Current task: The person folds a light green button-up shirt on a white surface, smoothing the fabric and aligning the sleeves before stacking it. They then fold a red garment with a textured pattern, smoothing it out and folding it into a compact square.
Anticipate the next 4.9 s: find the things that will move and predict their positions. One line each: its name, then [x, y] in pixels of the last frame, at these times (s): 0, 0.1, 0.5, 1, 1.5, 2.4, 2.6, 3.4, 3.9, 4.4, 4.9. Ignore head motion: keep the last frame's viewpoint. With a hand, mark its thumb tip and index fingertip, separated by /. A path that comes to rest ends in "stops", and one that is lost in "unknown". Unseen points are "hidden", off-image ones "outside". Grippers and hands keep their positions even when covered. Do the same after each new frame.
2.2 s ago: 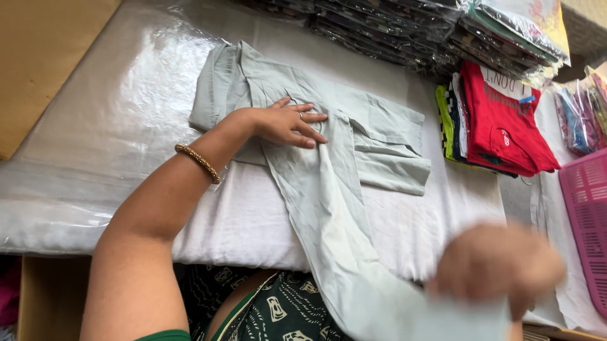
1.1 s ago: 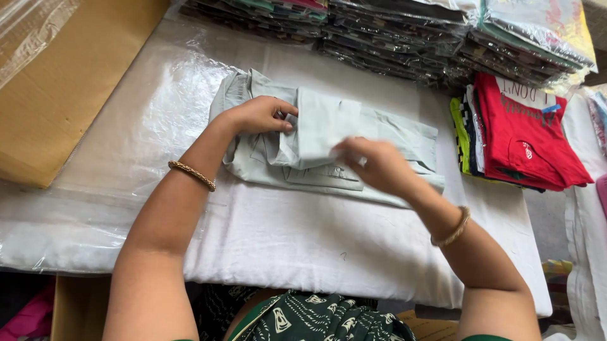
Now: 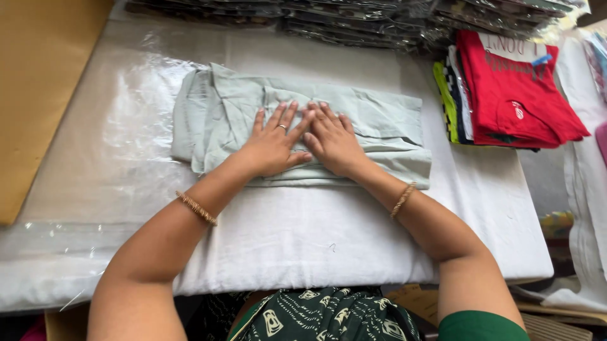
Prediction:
light green button-up shirt: [302, 131] [302, 131] [302, 131] [302, 131] [302, 131] [302, 131] [302, 131] [303, 127] [308, 133] [308, 139] [316, 141]
left hand: [312, 154]/[313, 112] [310, 157]/[311, 117] [310, 159]/[311, 119] [307, 159]/[312, 121] [317, 184]/[333, 153] [322, 182]/[336, 154] [284, 127]/[293, 106] [195, 86]/[180, 68] [205, 75]/[201, 71] [200, 74]/[205, 57] [200, 65]/[201, 55]
right hand: [313, 134]/[312, 106] [340, 126]/[341, 101] [410, 102]/[419, 89] [404, 154]/[402, 139] [421, 135]/[431, 141] [399, 138]/[405, 117] [399, 139]/[405, 119] [328, 112]/[324, 90] [219, 64]/[216, 59] [220, 75]/[219, 66] [221, 74]/[224, 67]

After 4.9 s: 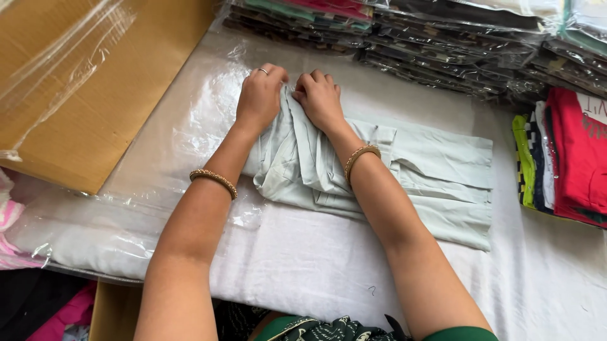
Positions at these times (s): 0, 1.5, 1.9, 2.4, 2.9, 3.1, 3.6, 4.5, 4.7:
light green button-up shirt: [372, 170] [369, 168] [366, 160] [373, 173] [373, 164] [375, 166] [383, 169] stops
left hand: [279, 83]/[283, 74] [234, 42]/[228, 43] [251, 139]/[235, 133] [313, 156]/[311, 124] [324, 138]/[325, 109] [351, 135]/[350, 112] [364, 136]/[352, 133] [361, 125]/[359, 124] [358, 127]/[357, 130]
right hand: [295, 93]/[299, 87] [287, 205]/[272, 170] [276, 208]/[260, 176] [335, 127]/[333, 108] [366, 151]/[370, 130] [369, 156]/[365, 138] [369, 161]/[366, 153] [359, 165]/[361, 166] [370, 161]/[378, 163]

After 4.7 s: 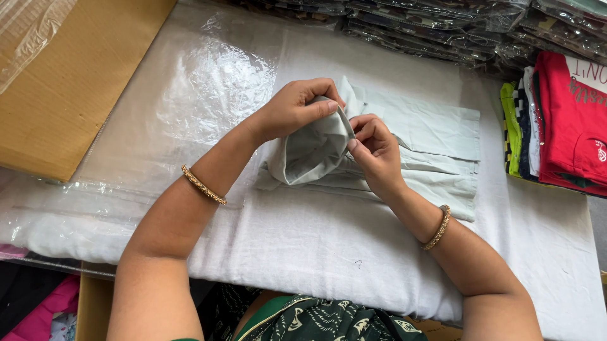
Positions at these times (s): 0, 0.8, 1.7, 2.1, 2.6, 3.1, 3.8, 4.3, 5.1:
light green button-up shirt: [365, 148] [358, 150] [344, 143] [345, 149] [346, 142] [337, 137] [355, 143] [333, 143] [333, 143]
left hand: [335, 107]/[335, 111] [323, 82]/[328, 69] [245, 70]/[240, 64] [282, 89]/[281, 67] [301, 103]/[294, 76] [442, 221]/[446, 203] [462, 234]/[479, 208] [445, 218]/[448, 209] [458, 225]/[481, 220]
right hand: [350, 141]/[359, 143] [330, 140]/[337, 114] [316, 128]/[314, 121] [350, 127]/[349, 105] [341, 137]/[342, 111] [449, 119]/[460, 104] [464, 95]/[452, 95] [465, 110]/[466, 106] [459, 121]/[464, 110]

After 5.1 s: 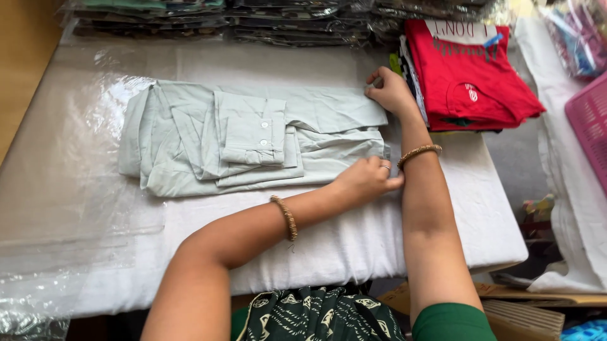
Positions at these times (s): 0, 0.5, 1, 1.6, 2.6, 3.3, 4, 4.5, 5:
light green button-up shirt: [258, 138] [216, 138] [192, 144] [194, 70] [288, 130] [288, 130] [288, 130] [288, 130] [294, 137]
left hand: [383, 185]/[400, 175] [280, 147]/[281, 140] [144, 173]/[122, 160] [116, 105]/[85, 77] [222, 114]/[235, 109] [296, 116]/[285, 85] [272, 143]/[273, 118] [265, 172]/[281, 147] [226, 132]/[220, 119]
right hand: [367, 93]/[369, 83] [290, 55]/[279, 40] [153, 94]/[146, 80] [248, 13]/outside [367, 124]/[355, 115] [296, 116]/[294, 88] [326, 135]/[324, 109] [339, 142]/[333, 135] [355, 169]/[357, 174]

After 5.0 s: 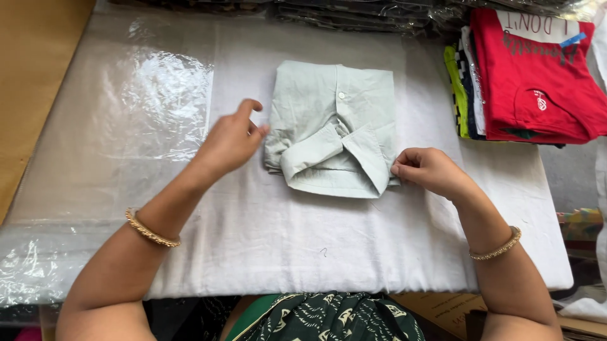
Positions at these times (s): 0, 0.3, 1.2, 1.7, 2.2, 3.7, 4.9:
light green button-up shirt: [332, 129] [324, 124] [323, 127] [328, 125] [324, 126] [325, 123] [317, 122]
left hand: [266, 122]/[260, 107] [270, 140]/[271, 116] [262, 132]/[261, 124] [359, 175]/[364, 162] [352, 179]/[364, 160] outside [261, 156]/[283, 138]
right hand: [393, 167]/[394, 173] [394, 176]/[396, 165] [395, 173]/[396, 164] [404, 165]/[405, 158] [388, 173]/[399, 156] [375, 136]/[372, 130] [286, 99]/[275, 74]

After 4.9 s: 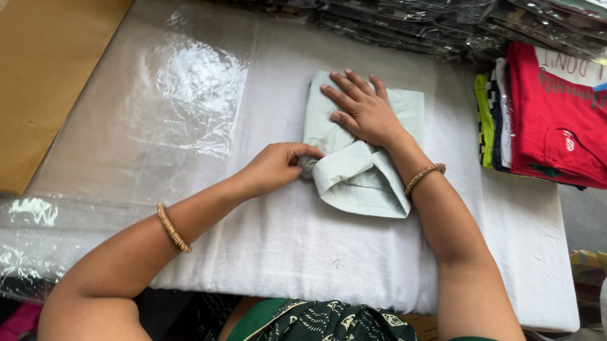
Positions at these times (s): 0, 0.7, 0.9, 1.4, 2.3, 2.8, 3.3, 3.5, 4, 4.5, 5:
light green button-up shirt: [362, 144] [366, 142] [366, 142] [359, 143] outside [580, 111] [602, 104] stops
left hand: [300, 171]/[324, 155] [368, 123]/[368, 91] [366, 125]/[368, 92] [315, 122]/[299, 85] [547, 83]/[551, 30] [530, 115]/[531, 64] [508, 101]/[514, 71] [540, 66]/[550, 37] [510, 99]/[516, 69] outside outside
right hand: [332, 116]/[323, 88] [396, 106]/[397, 83] [375, 118]/[385, 92] [408, 140]/[411, 136] outside [602, 121]/outside [556, 100]/[557, 81] [557, 75]/[555, 62] [572, 83]/[595, 67] [451, 85]/[469, 50] [325, 112]/[325, 85]

